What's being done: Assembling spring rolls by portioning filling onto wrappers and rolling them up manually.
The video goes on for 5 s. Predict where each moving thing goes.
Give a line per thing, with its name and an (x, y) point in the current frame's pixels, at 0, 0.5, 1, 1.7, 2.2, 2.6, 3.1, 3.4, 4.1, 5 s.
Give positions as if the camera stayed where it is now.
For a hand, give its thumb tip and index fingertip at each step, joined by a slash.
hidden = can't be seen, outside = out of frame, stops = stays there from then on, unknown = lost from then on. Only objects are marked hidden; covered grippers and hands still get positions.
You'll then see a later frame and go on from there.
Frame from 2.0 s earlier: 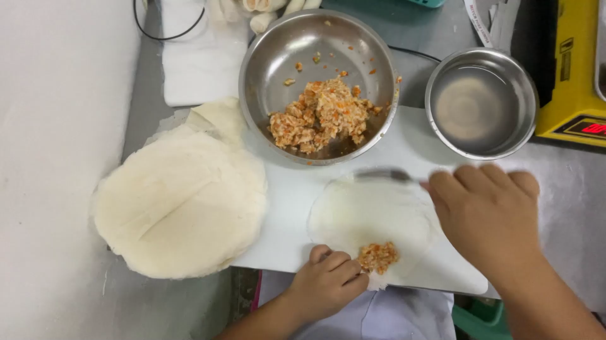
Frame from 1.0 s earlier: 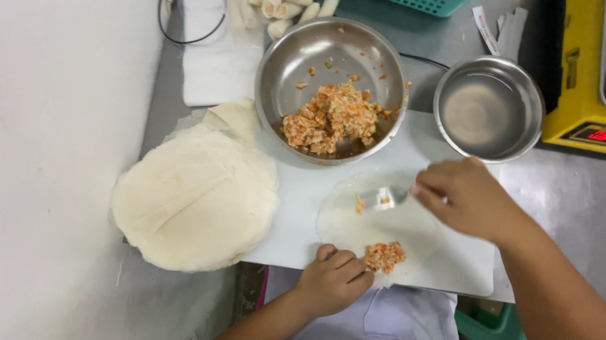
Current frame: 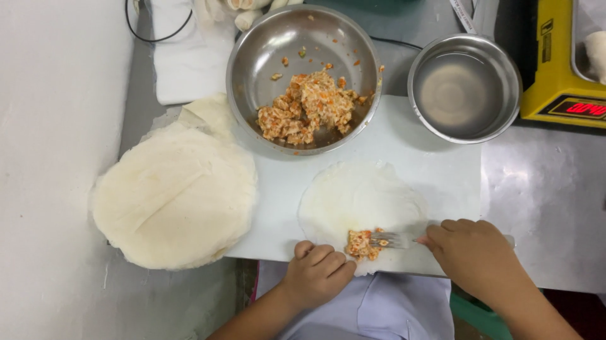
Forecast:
metal fork: (420, 241) (430, 244) (356, 131) (365, 126) stops
thin spring roll wrapper: (362, 215) (362, 215) (362, 215) (360, 197) (363, 207) (362, 208) (363, 205) (362, 206) (366, 207) (362, 197)
left hand: (347, 253)/(345, 270) (340, 253)/(339, 274) (347, 253)/(347, 264) (364, 226)/(360, 202) (349, 248)/(358, 234) (357, 239)/(350, 226) (326, 241)/(341, 225) (335, 255)/(338, 225) (334, 220)/(349, 221) (348, 225)/(351, 237)
right hand: (423, 241)/(445, 248) (433, 248)/(456, 254) (378, 147)/(347, 125) (369, 223)/(368, 206) (380, 241)/(369, 238) (373, 237)/(378, 220) (417, 238)/(389, 220) (408, 248)/(389, 216) (416, 241)/(407, 229) (375, 242)/(361, 230)

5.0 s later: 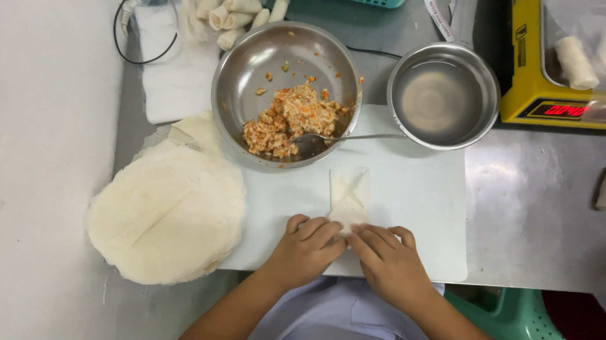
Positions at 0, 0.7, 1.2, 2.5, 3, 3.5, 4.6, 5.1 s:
thin spring roll wrapper: (348, 206) (351, 207) (352, 211) (351, 202) (348, 194) (345, 187) (341, 204) outside
left hand: (335, 234)/(339, 246) (339, 237)/(344, 239) (343, 243)/(350, 228) (345, 228)/(347, 213) (340, 208)/(344, 203) (336, 182)/(335, 174) (329, 234)/(333, 220) (223, 241)/(202, 217)
right hand: (364, 249)/(350, 238) (361, 198)/(355, 163) (345, 188)/(336, 158) (365, 223)/(357, 209) (363, 208)/(359, 202) (359, 184)/(356, 186) (343, 219)/(341, 194) (601, 53)/(590, 77)

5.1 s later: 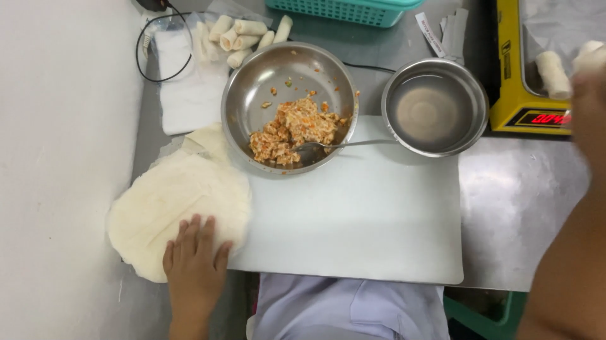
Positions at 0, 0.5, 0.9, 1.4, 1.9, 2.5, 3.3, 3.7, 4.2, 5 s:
thin spring roll wrapper: (589, 62) (586, 78) (586, 78) (586, 78) (586, 78) (586, 78) (586, 78) (586, 78) (586, 78) hidden
thin spring roll wrapper: (179, 215) (218, 245) (359, 298) (392, 279) (361, 224) (347, 241) (341, 226) stops
left hand: (228, 244)/(210, 221) (203, 284)/(217, 278) (351, 312)/(353, 278) (334, 275)/(338, 271) (309, 223)/(300, 206) (319, 265)/(327, 265) (347, 278)/(348, 275) (342, 274)/(351, 269) (343, 278)/(350, 245) (344, 278)/(349, 247)
right hand: (581, 68)/(573, 90) (549, 159)/(554, 132) (366, 307)/(366, 289) (430, 252)/(421, 232) (400, 198)/(397, 180) (361, 283)/(362, 282) (414, 235)/(397, 233) (417, 145)/(421, 127) (337, 225)/(327, 196) (362, 143)/(346, 142)

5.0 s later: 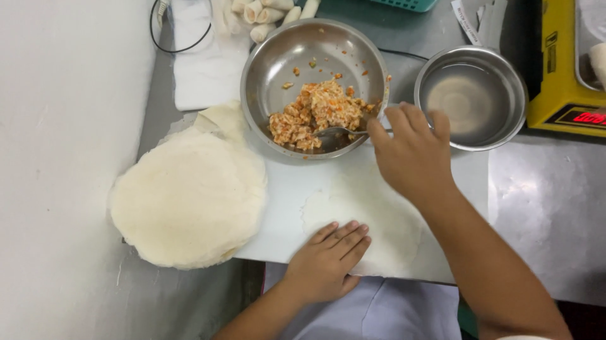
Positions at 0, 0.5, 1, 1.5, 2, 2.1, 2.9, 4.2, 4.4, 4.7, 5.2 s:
metal fork: (366, 132) (357, 136) (364, 133) (362, 135) (350, 136) (345, 134) (407, 244) (359, 132) (353, 137) (351, 141) (348, 136)
left hand: (361, 272)/(368, 239) (360, 272)/(368, 239) (359, 273)/(368, 240) (359, 272)/(368, 238) (360, 273)/(368, 239) (360, 274)/(368, 239) (338, 257)/(347, 270) (344, 249)/(345, 267) stops
right hand: (394, 127)/(376, 126) (386, 139)/(356, 134) (379, 126)/(387, 141) (367, 126)/(379, 132) (353, 135)/(361, 142) (339, 131)/(352, 135) (397, 241)/(423, 249) (396, 142)/(369, 134) (369, 141)/(352, 143) (370, 143)/(366, 155) (358, 142)/(355, 145)

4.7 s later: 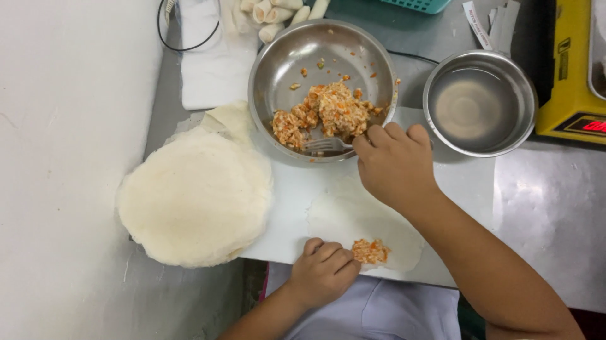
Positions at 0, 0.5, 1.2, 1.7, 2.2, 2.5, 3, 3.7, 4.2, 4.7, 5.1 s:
metal fork: (358, 144) (354, 139) (394, 209) (425, 242) (397, 245) (419, 240) (397, 176) (360, 138) stops
thin spring roll wrapper: (365, 221) (365, 221) (365, 221) (365, 221) (365, 221) (365, 221) (365, 221) (368, 202) (365, 209) stops
left hand: (349, 254)/(350, 269) (349, 255)/(349, 270) (349, 254)/(348, 271) (343, 254)/(345, 272) (351, 255)/(346, 273) (349, 255)/(344, 275) (354, 259)/(350, 268) (359, 223)/(361, 207) (364, 248)/(361, 243) (351, 229)/(348, 232) (331, 245)/(348, 226)
right hand: (377, 148)/(373, 160) (365, 146)/(361, 148) (392, 206)/(409, 213) (424, 242)/(440, 248) (396, 246)/(409, 255) (422, 242)/(438, 251) (408, 184)/(398, 178) (380, 230)/(368, 220) (373, 253)/(369, 246) (381, 228)/(391, 228) (411, 264)/(397, 222)

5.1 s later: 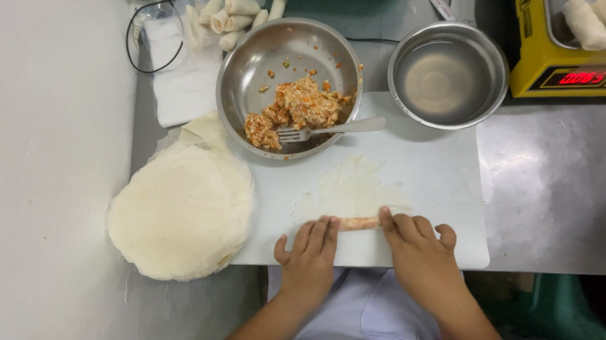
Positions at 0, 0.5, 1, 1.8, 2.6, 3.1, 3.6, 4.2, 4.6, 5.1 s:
thin spring roll wrapper: (354, 200) (353, 200) (357, 200) (353, 195) (357, 206) (357, 200) (356, 199) (355, 189) (354, 186) (353, 177)
left hand: (320, 242)/(334, 220) (335, 246)/(338, 223) (309, 225)/(329, 222) (351, 230)/(359, 217) (348, 230)/(353, 223) (352, 234)/(355, 215) (355, 236)/(356, 222) (347, 207)/(350, 209) (347, 211)/(348, 198) (331, 198)/(347, 185)
right hand: (408, 251)/(387, 210) (404, 243)/(384, 208) (414, 228)/(404, 229) (375, 235)/(360, 231) (346, 203)/(326, 178) (362, 182)/(347, 153) (367, 252)/(362, 219) (376, 208)/(356, 202) (373, 206)/(362, 201) (362, 195)/(361, 189)

